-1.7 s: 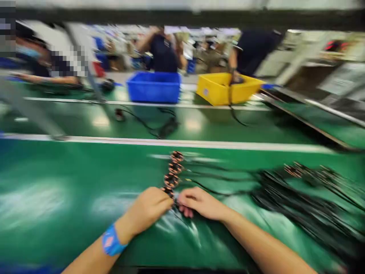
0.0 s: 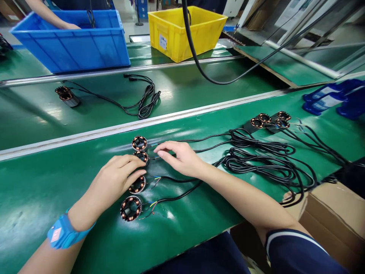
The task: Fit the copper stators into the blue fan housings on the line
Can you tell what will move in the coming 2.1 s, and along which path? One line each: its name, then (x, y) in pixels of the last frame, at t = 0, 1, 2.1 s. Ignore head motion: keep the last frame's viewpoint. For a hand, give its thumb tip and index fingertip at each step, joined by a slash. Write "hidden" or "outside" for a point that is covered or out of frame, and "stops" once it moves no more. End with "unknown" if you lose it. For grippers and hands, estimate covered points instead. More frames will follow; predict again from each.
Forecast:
copper stator with black cable: (139, 144) (140, 142) (135, 151)
left hand: (143, 174)/(144, 167) (139, 153)/(143, 149) (127, 212)/(122, 211)
right hand: (160, 154)/(155, 156) (152, 140)/(150, 144) (139, 208)/(146, 208)

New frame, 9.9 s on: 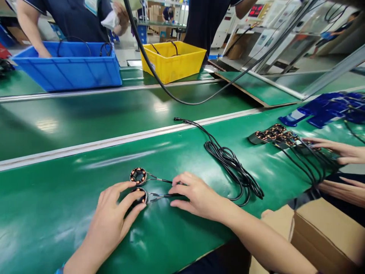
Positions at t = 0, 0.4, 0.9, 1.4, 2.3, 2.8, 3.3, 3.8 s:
copper stator with black cable: (140, 197) (145, 195) (146, 194) (146, 194) (140, 198) (140, 198) (143, 197) (144, 200)
left hand: (140, 202)/(142, 194) (147, 198)/(151, 195) (147, 197)/(151, 195) (148, 198)/(152, 195) (142, 181)/(148, 181) (144, 180)/(148, 179) (144, 198)/(146, 193) (153, 191)/(157, 189)
right hand: (171, 205)/(169, 195) (154, 193)/(157, 196) (160, 192)/(155, 191) (158, 197)/(155, 186) (152, 176)/(155, 179) (158, 167)/(155, 172) (171, 210)/(165, 194) (169, 201)/(167, 196)

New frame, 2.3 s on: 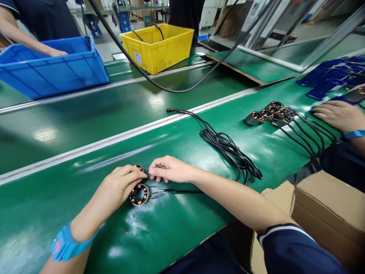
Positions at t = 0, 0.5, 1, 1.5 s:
left hand: (139, 178)/(145, 177) (141, 177)/(145, 175) (142, 195)/(143, 189) (150, 186)/(154, 184)
right hand: (148, 172)/(151, 174) (153, 162)/(151, 167) (170, 202)/(163, 187) (168, 194)/(166, 189)

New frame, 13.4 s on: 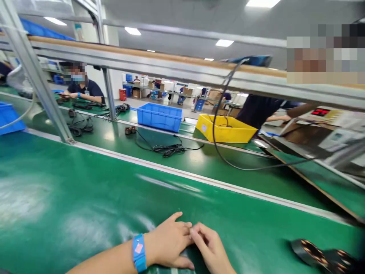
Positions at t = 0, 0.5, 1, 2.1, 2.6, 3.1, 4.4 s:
pair of copper stators with bundled black cables: (169, 149) (169, 149) (169, 149) (179, 149) (178, 124) (190, 113) (269, 267)

